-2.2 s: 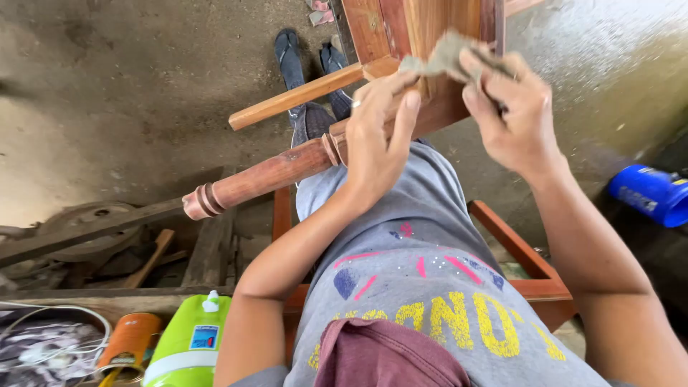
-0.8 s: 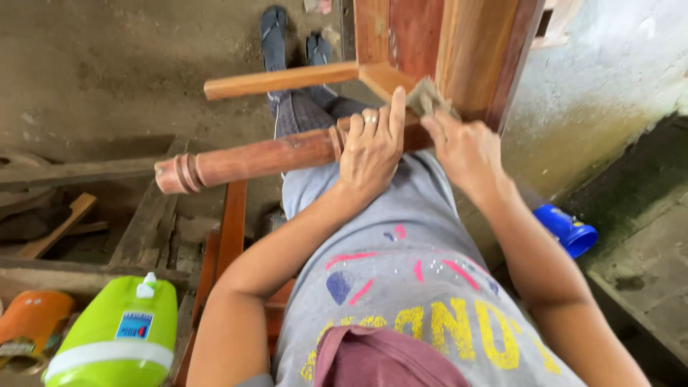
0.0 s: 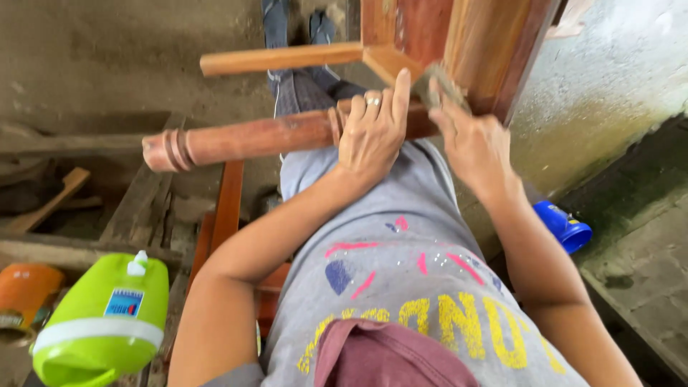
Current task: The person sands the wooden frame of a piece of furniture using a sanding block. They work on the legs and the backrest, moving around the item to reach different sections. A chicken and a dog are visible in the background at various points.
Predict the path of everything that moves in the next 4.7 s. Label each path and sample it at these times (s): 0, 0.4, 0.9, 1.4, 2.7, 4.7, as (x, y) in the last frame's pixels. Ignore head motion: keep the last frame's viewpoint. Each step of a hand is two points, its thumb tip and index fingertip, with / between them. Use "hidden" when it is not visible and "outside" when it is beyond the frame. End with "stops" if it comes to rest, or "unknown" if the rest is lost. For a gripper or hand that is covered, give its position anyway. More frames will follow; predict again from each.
wooden furniture frame with turned legs: (414, 48) (416, 47) (418, 39) (415, 37) (436, 51) hidden
right hand: (435, 115)/(434, 85) (438, 121)/(441, 112) (442, 101)/(440, 84) (439, 103)/(436, 74) (433, 118)/(431, 89) unknown

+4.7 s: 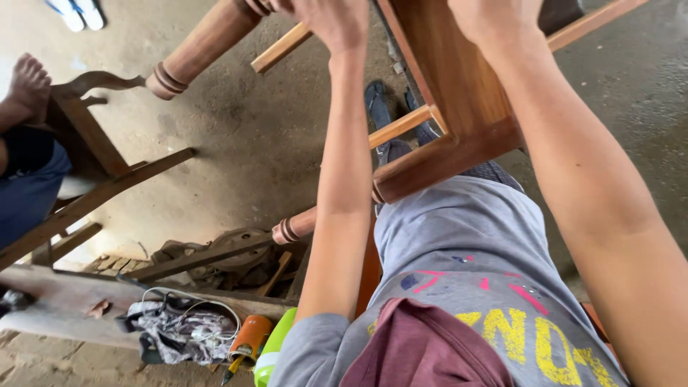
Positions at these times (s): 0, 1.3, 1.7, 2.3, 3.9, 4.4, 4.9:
wooden furniture frame with turned legs: hidden hidden hidden (431, 46) hidden (467, 69) (367, 138)
folded grey sandpaper: hidden hidden hidden outside outside (198, 230) (164, 234)

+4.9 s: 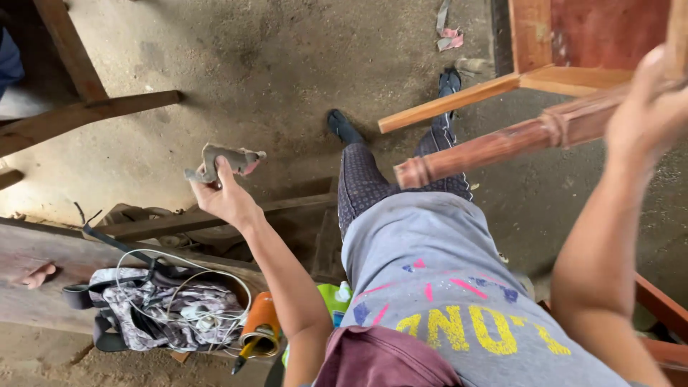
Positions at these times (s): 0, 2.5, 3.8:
wooden furniture frame with turned legs: (586, 59) hidden (648, 41)
folded grey sandpaper: (226, 161) hidden (514, 91)
left hand: (221, 160)/(219, 166) (486, 104)/(483, 107) (506, 85)/(500, 92)

